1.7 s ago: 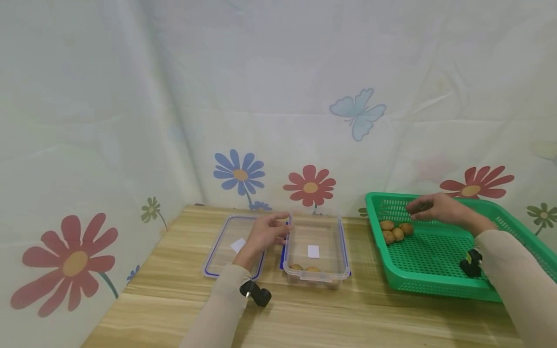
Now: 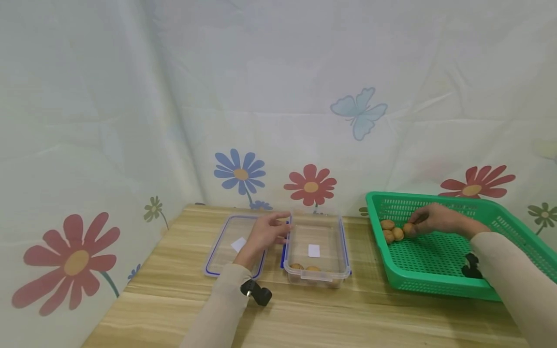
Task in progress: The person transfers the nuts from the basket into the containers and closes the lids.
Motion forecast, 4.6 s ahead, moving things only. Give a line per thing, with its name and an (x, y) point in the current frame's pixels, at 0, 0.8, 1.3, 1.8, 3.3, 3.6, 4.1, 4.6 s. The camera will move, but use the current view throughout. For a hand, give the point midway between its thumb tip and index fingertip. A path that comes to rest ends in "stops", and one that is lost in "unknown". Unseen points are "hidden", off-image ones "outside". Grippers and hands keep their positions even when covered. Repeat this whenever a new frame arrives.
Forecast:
brown walnut: (409, 229) (402, 205) (391, 194) (371, 201) (304, 240) (300, 246) (298, 253) (298, 257)
right hand: (399, 227) (393, 204) (386, 194) (365, 203) (299, 239) (294, 245) (292, 251) (293, 254)

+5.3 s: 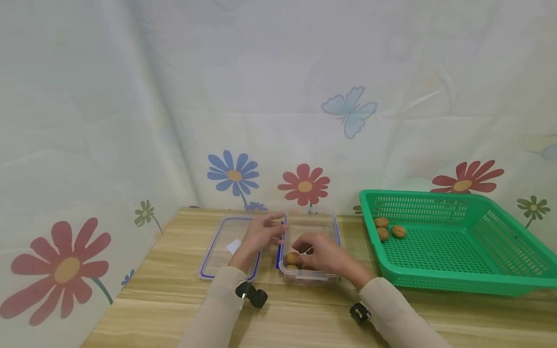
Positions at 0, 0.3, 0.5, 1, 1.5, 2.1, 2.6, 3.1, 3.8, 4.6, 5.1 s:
brown walnut: (399, 232) (399, 232) (399, 232) (399, 232) (399, 232) (399, 232) (399, 232) (399, 232) (399, 231) (396, 221) (392, 209)
right hand: (288, 253) (291, 246) (297, 234) (331, 203) (360, 187) (378, 193) (388, 205) (391, 216) (393, 228) (390, 219) (386, 208)

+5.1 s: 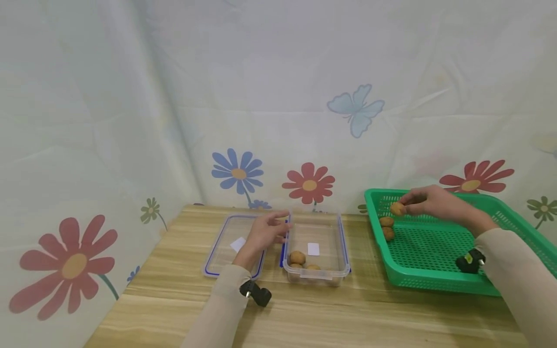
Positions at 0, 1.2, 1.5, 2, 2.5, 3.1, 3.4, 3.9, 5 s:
brown walnut: (398, 209) (367, 204) (352, 211) (326, 225) (316, 241) (310, 255) (311, 256) (312, 258) (315, 259)
right hand: (391, 207) (362, 203) (348, 211) (322, 225) (310, 238) (306, 251) (306, 252) (306, 254) (313, 236)

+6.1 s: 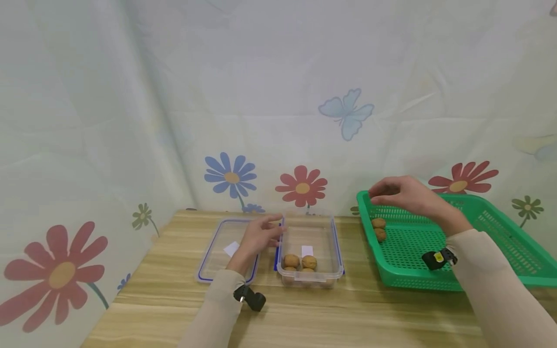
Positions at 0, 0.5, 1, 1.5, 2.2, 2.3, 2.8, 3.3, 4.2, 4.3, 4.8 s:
brown walnut: (379, 235) (379, 235) (379, 235) (379, 235) (380, 236) (380, 237) (380, 236) (380, 224) (370, 191) (366, 191) (351, 194)
right hand: (362, 197) (368, 205) (372, 219) (370, 229) (372, 234) (372, 235) (371, 232) (373, 220) (366, 190) (363, 190) (349, 194)

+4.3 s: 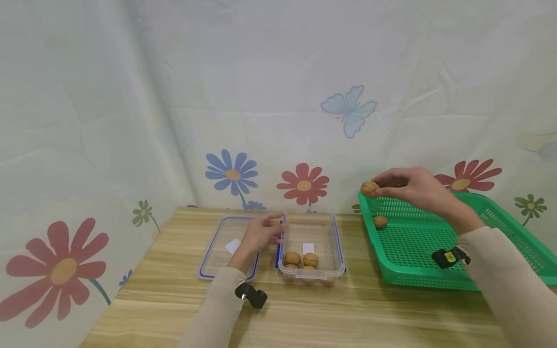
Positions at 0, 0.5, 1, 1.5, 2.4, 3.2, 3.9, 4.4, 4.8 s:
brown walnut: (369, 189) (354, 192) (331, 211) (322, 233) (323, 252) (322, 259) (325, 252) stops
right hand: (366, 188) (351, 192) (330, 211) (319, 231) (317, 247) (316, 255) (324, 237) (346, 206) (361, 195)

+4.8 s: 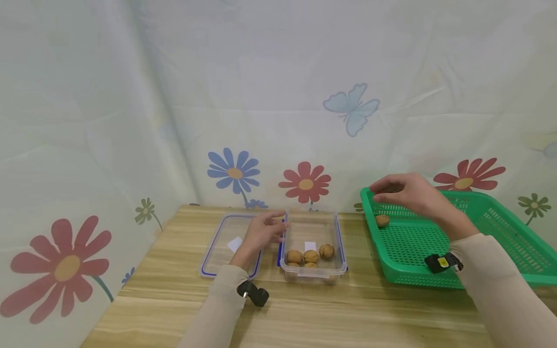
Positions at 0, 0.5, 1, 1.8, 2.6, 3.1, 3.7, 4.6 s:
brown walnut: (382, 220) (382, 220) (382, 220) (382, 220) (381, 224) (381, 224) (384, 208) (372, 192)
right hand: (364, 194) (371, 193) (374, 204) (377, 218) (372, 222) (373, 224) (377, 208) (366, 193)

